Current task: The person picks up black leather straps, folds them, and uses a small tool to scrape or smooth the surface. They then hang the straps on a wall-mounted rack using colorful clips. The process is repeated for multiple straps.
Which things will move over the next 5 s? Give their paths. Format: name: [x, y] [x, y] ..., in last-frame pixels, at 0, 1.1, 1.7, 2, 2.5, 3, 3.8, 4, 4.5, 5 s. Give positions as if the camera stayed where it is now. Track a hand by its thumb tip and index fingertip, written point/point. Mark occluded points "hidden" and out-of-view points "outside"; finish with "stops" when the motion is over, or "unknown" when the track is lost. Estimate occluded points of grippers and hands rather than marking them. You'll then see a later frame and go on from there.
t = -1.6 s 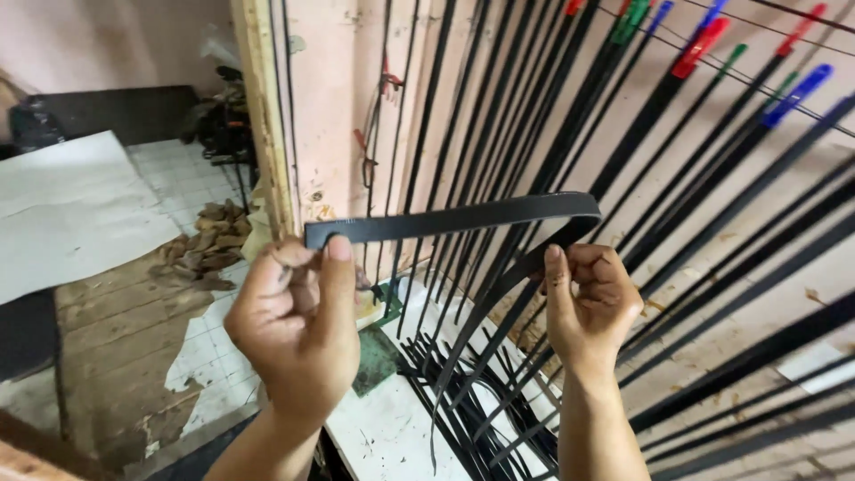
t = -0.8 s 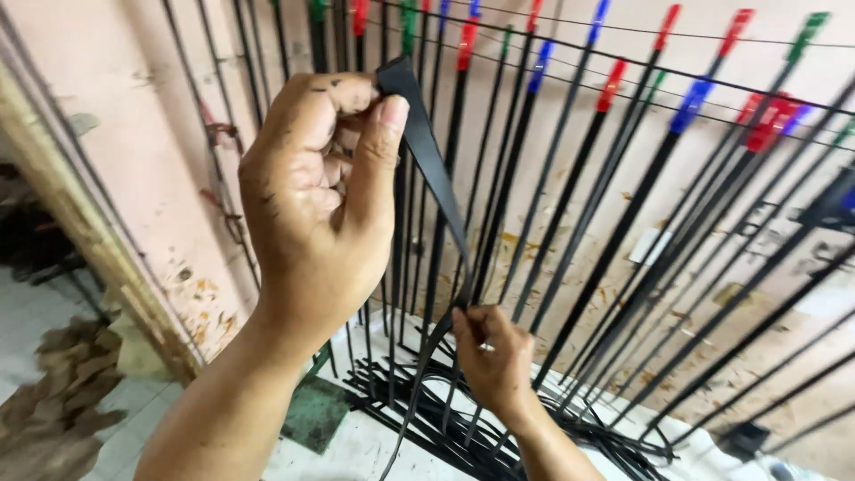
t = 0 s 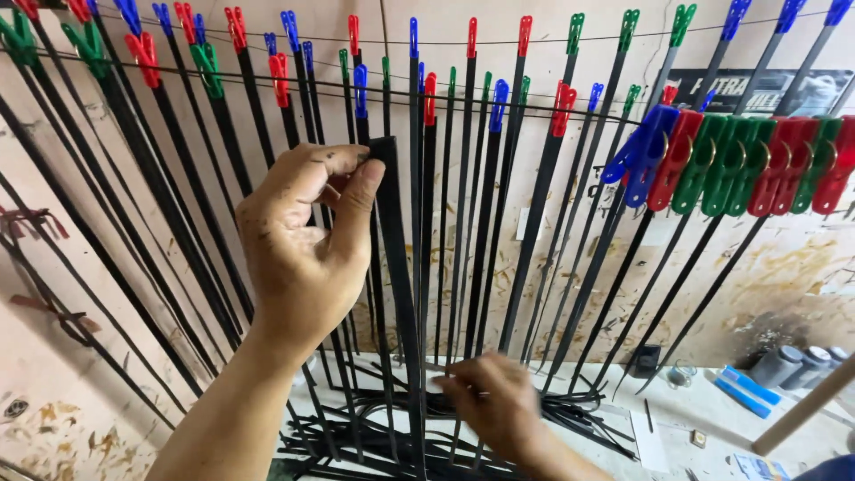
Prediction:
black leather strap: [405, 321] [429, 325] [413, 338] [415, 334] [395, 343] [387, 336] [290, 360] [255, 368] [145, 370] [21, 391]
blue plastic clip: [647, 151] [580, 130] [500, 94] [481, 96] [437, 110] [426, 111] [286, 112] [237, 112] [84, 94] outside
left hand: [375, 168]/[373, 173] [458, 180]/[458, 178] [452, 180]/[444, 187] [448, 176]/[443, 176] [430, 168]/[423, 177] [414, 174]/[418, 150] [327, 290]/[319, 245] [294, 304]/[298, 256] [192, 307]/[200, 268] [39, 322]/[73, 289]
right hand: [437, 381]/[450, 383] [568, 122]/[591, 113] [491, 127]/[501, 29] [482, 89]/[492, 27] [430, 79]/[441, 48] [444, 77]/[431, 41] [281, 78]/[291, 65] [227, 75]/[241, 66] [50, 37]/[102, 45] outside

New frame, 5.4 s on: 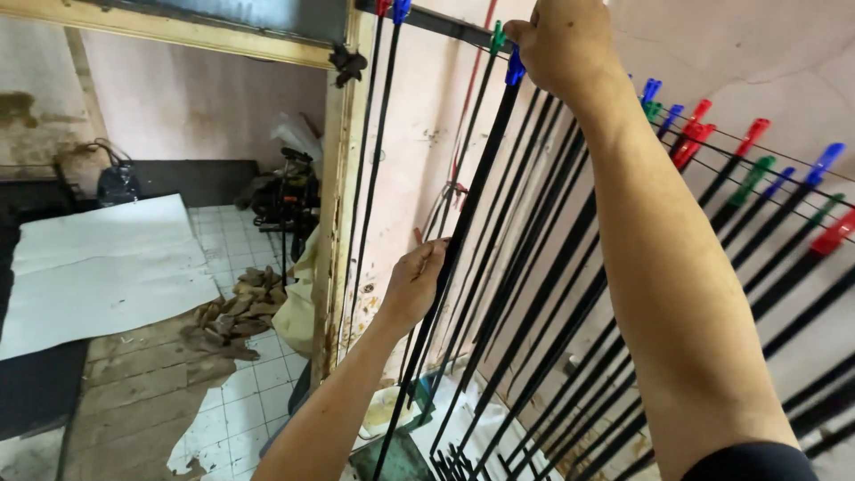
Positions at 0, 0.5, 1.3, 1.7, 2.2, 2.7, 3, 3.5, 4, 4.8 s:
black leather strap: [445, 274] [413, 234] [399, 217] [395, 225] [391, 216] [391, 269] [391, 269] [391, 269] [391, 269] hidden
blue plastic clip: [516, 64] [461, 42] hidden hidden hidden hidden hidden hidden hidden hidden
left hand: [441, 246]/[454, 242] [404, 231]/[420, 230] [387, 225]/[394, 230] [387, 229]/[389, 233] [391, 253]/[395, 255] [435, 387]/[442, 378] [460, 463]/[468, 446] outside outside outside
right hand: [507, 26]/[522, 33] [452, 4]/outside unknown

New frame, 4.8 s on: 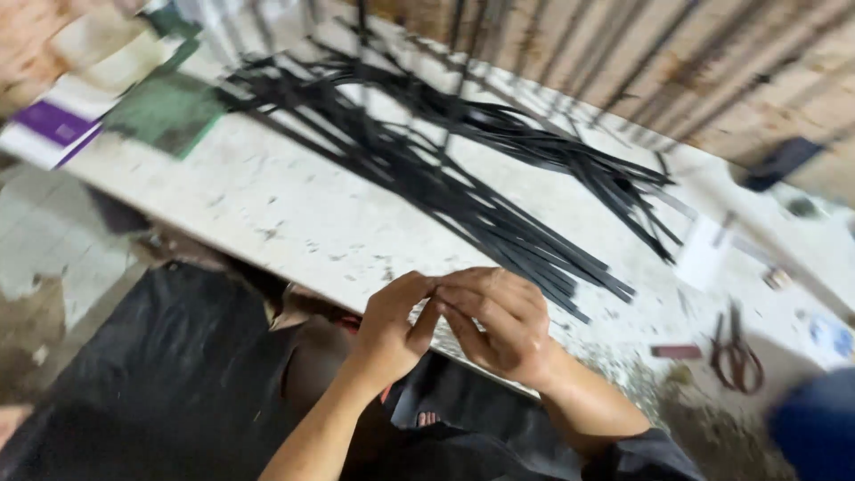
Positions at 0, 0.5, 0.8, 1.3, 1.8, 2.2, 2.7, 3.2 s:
black leather strap: hidden [444, 181] [444, 181] [444, 181] [444, 181] [444, 181] [447, 181] [508, 188]
left hand: [439, 299]/[442, 301] [570, 380]/[573, 382] [598, 413]/[601, 411] [659, 397]/[659, 400] [701, 299]/[704, 298] [681, 263]/[684, 263] [673, 258]/[679, 257] [695, 269]/[702, 266]
right hand: [438, 308]/[442, 299] [595, 383]/[598, 380] [627, 408]/[629, 408] [680, 399]/[687, 403] [711, 306]/[714, 306] [632, 285]/[635, 280] [597, 297]/[600, 287] [688, 297]/[690, 293]

